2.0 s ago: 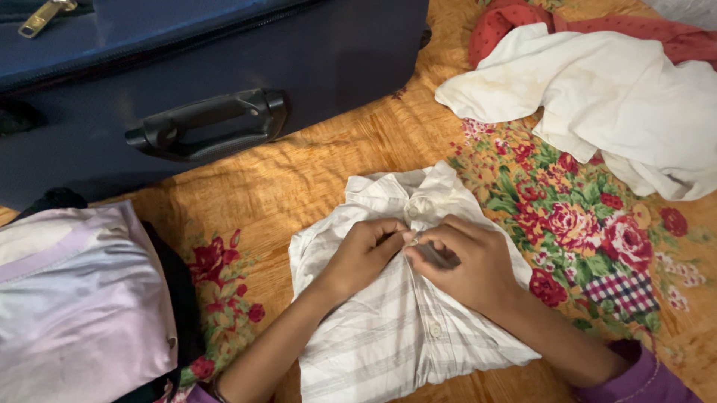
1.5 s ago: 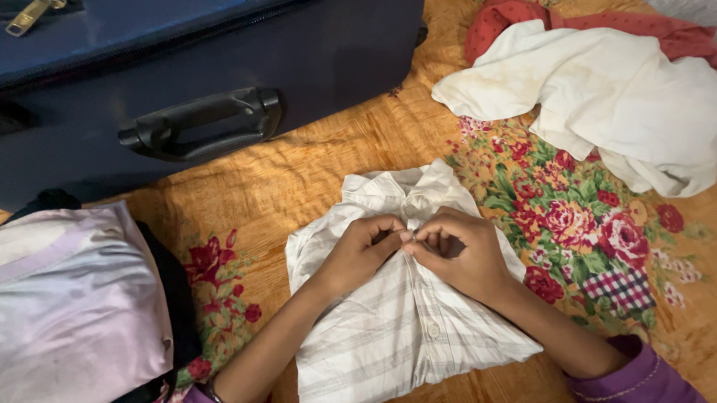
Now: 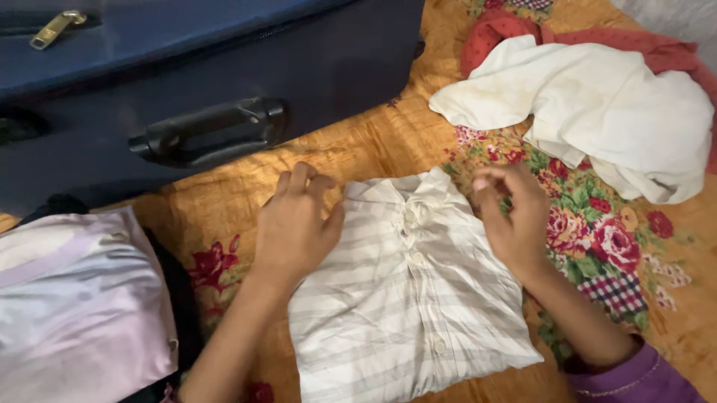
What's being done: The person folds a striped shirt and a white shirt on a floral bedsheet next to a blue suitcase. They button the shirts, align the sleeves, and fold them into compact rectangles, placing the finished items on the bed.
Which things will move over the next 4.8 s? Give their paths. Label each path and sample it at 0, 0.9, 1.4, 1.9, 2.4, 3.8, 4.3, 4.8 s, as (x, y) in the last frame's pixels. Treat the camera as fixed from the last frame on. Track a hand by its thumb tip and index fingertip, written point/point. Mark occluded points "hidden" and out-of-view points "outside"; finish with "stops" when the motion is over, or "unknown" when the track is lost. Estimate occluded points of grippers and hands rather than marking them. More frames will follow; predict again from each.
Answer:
folded striped shirt: (409, 289) (409, 289) (385, 282) outside outside (30, 308) stops
plain white shirt: (594, 109) (594, 109) (594, 109) (594, 109) (594, 109) (586, 91) (453, 209) (412, 216)
left hand: (339, 209)/(327, 192) (324, 240)/(283, 223) (302, 255)/(290, 212) outside outside (443, 201)/(450, 188) (404, 173)/(407, 156) (310, 148)/(301, 136)
right hand: (478, 181)/(475, 172) (485, 219)/(493, 201) (460, 248)/(448, 228) (202, 236)/(219, 195) (1, 301)/(10, 222) (613, 144)/(630, 125) (380, 374)/(372, 353) (462, 214)/(491, 171)

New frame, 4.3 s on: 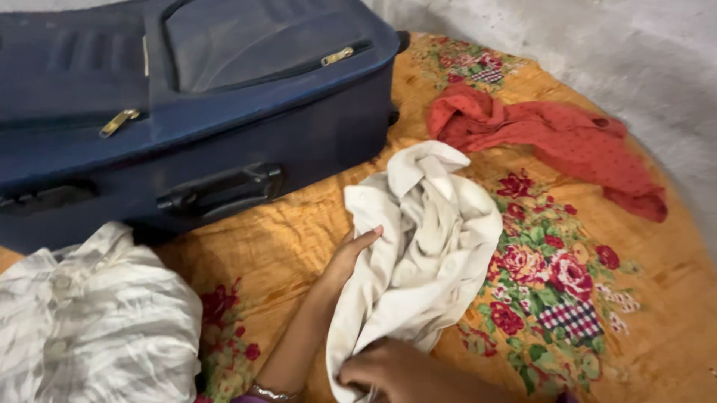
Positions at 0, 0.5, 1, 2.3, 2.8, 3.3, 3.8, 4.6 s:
plain white shirt: (417, 257) (385, 263) (382, 289) (396, 305) (406, 299) (395, 304) (402, 251) (409, 292)
left hand: (379, 229)/(384, 214) (302, 210)/(296, 201) (274, 231)/(249, 229) (316, 255)/(327, 211) (233, 221)/(250, 181) (250, 214)/(223, 209) (158, 190)/(162, 198) (325, 265)/(325, 243)
right hand: outside/(352, 388) (423, 261)/(442, 225) (495, 254)/(472, 271) (417, 262)/(429, 209) (561, 190)/(565, 170) (445, 254)/(440, 222) (561, 197)/(566, 170) (437, 277)/(424, 248)

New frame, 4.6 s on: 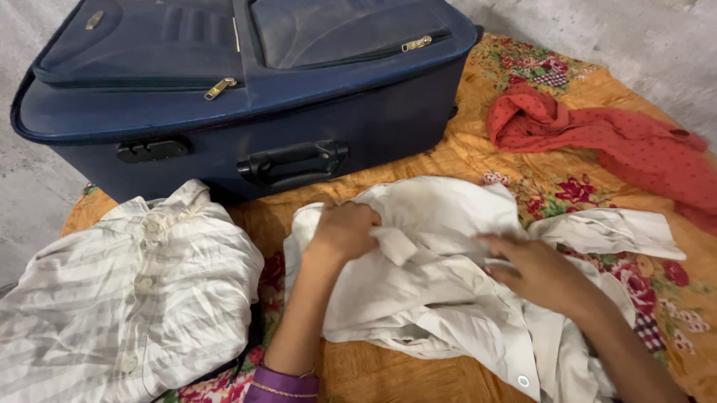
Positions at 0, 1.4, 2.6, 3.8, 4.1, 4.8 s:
plain white shirt: (454, 280) (471, 271) (428, 249) (458, 289) (489, 266) (476, 236)
left hand: (379, 242)/(380, 222) (352, 194)/(347, 199) (380, 200)/(359, 188) (445, 237)/(458, 233) (398, 213)/(387, 232) (440, 278)/(426, 269)
right hand: (488, 267)/(477, 238) (621, 194)/(624, 189) (508, 321)/(482, 262) (511, 255)/(498, 255) (625, 208)/(613, 181) (582, 237)/(660, 136)

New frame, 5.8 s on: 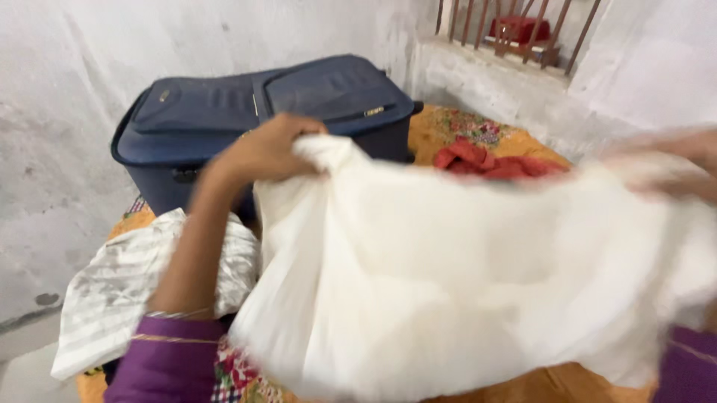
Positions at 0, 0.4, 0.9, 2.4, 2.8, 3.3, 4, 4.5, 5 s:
plain white shirt: (459, 274) (446, 264) (436, 263) (456, 305) (456, 338) (460, 342) (442, 325) (444, 285) (436, 287)
left hand: (310, 177)/(318, 155) (346, 245)/(337, 231) (336, 314)/(325, 306) (300, 336)/(311, 334) outside outside (334, 293)/(323, 289) (298, 229)/(287, 227) (339, 216)/(345, 228)
right hand: (612, 178)/(595, 136) (485, 265)/(480, 237) (529, 332)/(521, 323) (622, 399)/(621, 371) outside outside (507, 374)/(502, 345) (384, 290)/(379, 272) (374, 303)/(367, 286)

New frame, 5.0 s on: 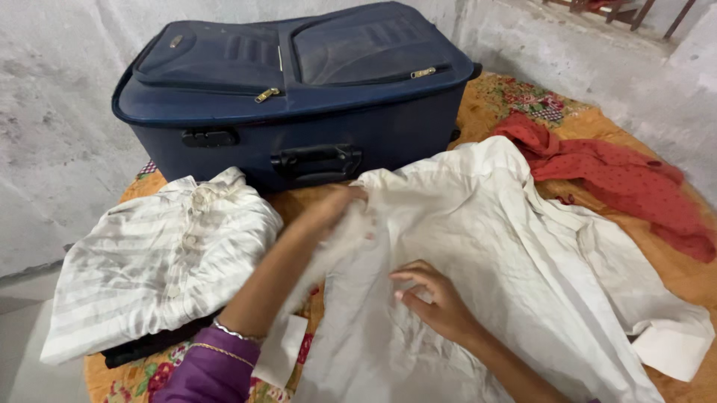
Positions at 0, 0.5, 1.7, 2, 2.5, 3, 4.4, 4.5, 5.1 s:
plain white shirt: (470, 280) (495, 308) (484, 295) (491, 288) (492, 287) (487, 288) (486, 303) (486, 304) (487, 281)
left hand: (364, 194)/(370, 207) (389, 237)/(404, 250) (359, 235)/(358, 210) (355, 232)/(364, 220) (356, 226)/(361, 210) (366, 236)/(358, 207) (355, 233)/(353, 205) (357, 234)/(354, 208) (353, 237)/(350, 201)
right hand: (401, 297)/(393, 276) (421, 289)/(402, 287) (426, 298)/(435, 254) (368, 253)/(358, 231) (414, 216)/(400, 210) (421, 234)/(425, 212) (471, 382)/(487, 377) outside/(493, 401) (390, 208)/(389, 190)

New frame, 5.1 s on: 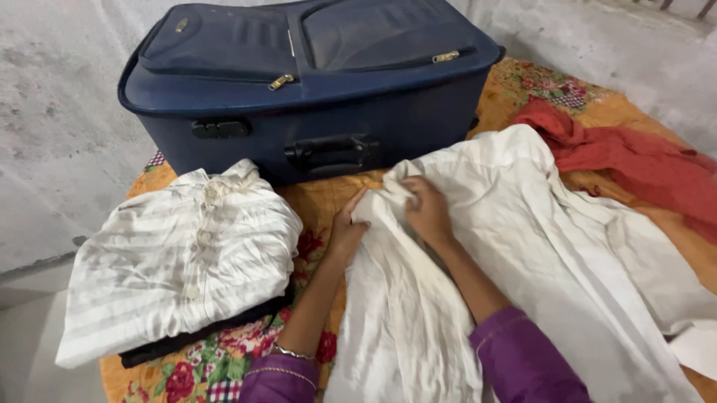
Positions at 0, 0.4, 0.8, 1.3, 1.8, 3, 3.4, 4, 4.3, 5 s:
plain white shirt: (510, 274) (511, 262) (508, 259) (507, 252) (491, 273) (522, 360) (507, 332) (491, 311) (482, 297) (502, 294)
left hand: (369, 226)/(367, 188) (369, 232)/(368, 185) (370, 233)/(368, 187) (364, 227)/(369, 192) (368, 224)/(358, 188) outside (523, 401)/(516, 394) (522, 236)/(571, 273) (511, 255)/(540, 272) outside/(537, 351)
right hand: (410, 197)/(409, 179) (395, 194)/(402, 173) (424, 167)/(422, 169) (433, 149)/(436, 160) (415, 222)/(425, 197) outside (659, 387)/outside (619, 391)/(632, 354) (551, 307)/(539, 276) (612, 262)/(606, 246)

